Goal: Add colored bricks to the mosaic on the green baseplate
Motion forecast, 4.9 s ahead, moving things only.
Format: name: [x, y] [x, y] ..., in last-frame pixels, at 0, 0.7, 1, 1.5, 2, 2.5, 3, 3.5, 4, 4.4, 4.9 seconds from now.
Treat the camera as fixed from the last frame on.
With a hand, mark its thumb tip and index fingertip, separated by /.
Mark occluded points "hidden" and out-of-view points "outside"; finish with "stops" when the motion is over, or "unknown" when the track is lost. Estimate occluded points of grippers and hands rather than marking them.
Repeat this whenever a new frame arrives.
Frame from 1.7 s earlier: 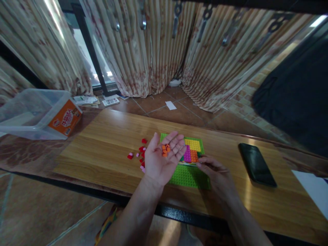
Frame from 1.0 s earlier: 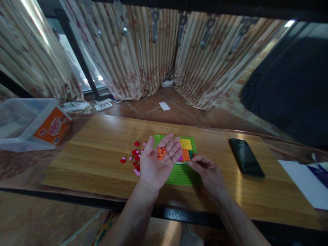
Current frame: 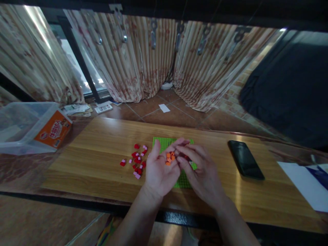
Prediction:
handful of small orange bricks: [170, 158] [162, 158] [153, 158] [159, 158] [160, 157] [158, 158] [159, 157] [161, 153] [169, 152] [165, 152] [162, 153]
small orange brick: hidden [199, 147] [198, 152] [195, 151] [189, 153] [195, 150] [190, 152] hidden hidden hidden hidden
left hand: [160, 140]/[182, 140] [157, 141]/[173, 140] [154, 147]/[155, 148] [160, 150]/[160, 148] [160, 150]/[161, 148] [160, 149]/[160, 147] [159, 149]/[160, 147] [153, 143]/[160, 143] [158, 141]/[172, 141] [158, 143]/[167, 141] [159, 145]/[165, 143]
right hand: [183, 159]/[175, 149] [197, 151]/[195, 148] [199, 152]/[195, 151] [196, 154]/[192, 152] [191, 155]/[186, 151] [194, 152]/[192, 147] [190, 149]/[189, 150] [192, 149]/[190, 149] [173, 160]/[169, 156] [191, 152]/[189, 149] [193, 154]/[191, 156]

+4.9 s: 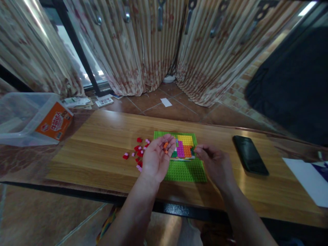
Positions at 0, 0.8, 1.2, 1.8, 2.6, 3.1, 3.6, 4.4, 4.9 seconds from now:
handful of small orange bricks: [166, 147] [165, 147] [165, 148] [179, 152] [162, 149] [162, 150] stops
left hand: [162, 138]/[168, 137] [158, 136]/[167, 136] [158, 136]/[168, 136] [166, 134]/[184, 137] [157, 133]/[166, 134] [159, 135]/[166, 135] stops
right hand: [197, 149]/[195, 150] [191, 148]/[192, 150] [189, 148]/[191, 150] [187, 153]/[182, 147] [195, 153]/[193, 150] [192, 153]/[191, 148] [192, 150]/[192, 148] stops

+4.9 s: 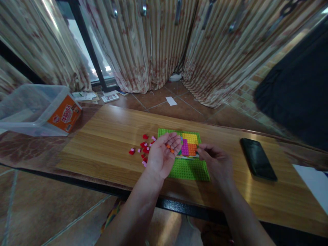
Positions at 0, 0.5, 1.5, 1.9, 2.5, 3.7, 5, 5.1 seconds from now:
handful of small orange bricks: [171, 149] [171, 149] [174, 149] [177, 149] [178, 146] [165, 146] stops
left hand: [168, 134]/[175, 135] [169, 134]/[175, 135] [169, 132]/[179, 133] [168, 130]/[183, 131] [172, 131]/[187, 132] [162, 133]/[169, 133] [163, 132]/[171, 133] [163, 131]/[172, 132]
right hand: [197, 149]/[199, 147] [197, 149]/[199, 147] [196, 148]/[196, 147] [197, 149]/[195, 148] [182, 154]/[179, 153] [196, 151]/[194, 150] [195, 151]/[197, 149] [195, 150]/[197, 149]

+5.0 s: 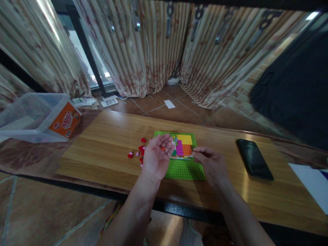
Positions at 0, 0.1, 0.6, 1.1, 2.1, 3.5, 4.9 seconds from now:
handful of small orange bricks: [163, 148] [164, 148] [175, 151] hidden hidden hidden hidden
left hand: [160, 136]/[167, 136] [160, 135]/[169, 136] [168, 134]/[184, 137] [169, 138]/[168, 135] [181, 149]/[176, 137] [180, 150]/[174, 138] [138, 144]/[143, 143]
right hand: [191, 153]/[194, 151] [192, 152]/[194, 151] [178, 156]/[173, 150] [197, 152]/[197, 149] [195, 158]/[194, 150] [195, 157]/[196, 150] [163, 175]/[156, 175]

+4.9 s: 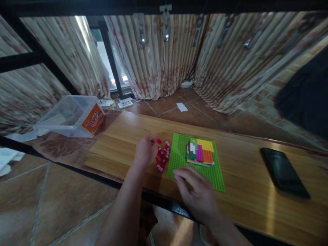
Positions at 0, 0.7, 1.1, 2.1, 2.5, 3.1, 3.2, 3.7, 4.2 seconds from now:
handful of small pink bricks: hidden hidden hidden [160, 149] [149, 144] [151, 144] [151, 144] hidden hidden
left hand: [155, 144]/[159, 144] [154, 150]/[160, 151] [155, 151]/[161, 153] [164, 137]/[168, 146] [154, 135]/[156, 137] stops
right hand: [181, 176]/[174, 175] [174, 162]/[167, 160] [169, 155]/[163, 150] [166, 152]/[164, 143] [162, 168]/[158, 169] [160, 170]/[155, 169] [161, 169]/[155, 169] [156, 167]/[153, 168] [153, 168]/[153, 168]

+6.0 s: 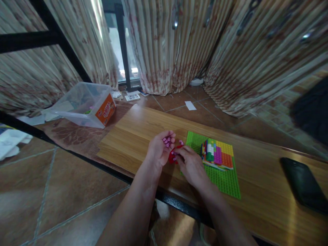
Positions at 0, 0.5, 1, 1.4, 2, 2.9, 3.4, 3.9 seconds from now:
handful of small pink bricks: [167, 141] [167, 141] [167, 141] [168, 142] [169, 143] [196, 150] [200, 152] [198, 153]
left hand: [170, 133]/[172, 133] [170, 133]/[172, 133] [171, 134]/[172, 133] [170, 133]/[172, 134] [170, 132]/[174, 133] [202, 143]/[205, 142] [204, 144]/[208, 143] [204, 144]/[207, 145]
right hand: [176, 155]/[171, 155] [176, 155]/[172, 147] [177, 155]/[174, 154] [179, 154]/[175, 155] [181, 151]/[176, 148] [244, 159]/[238, 156] [236, 160]/[230, 158] [235, 157]/[230, 156]

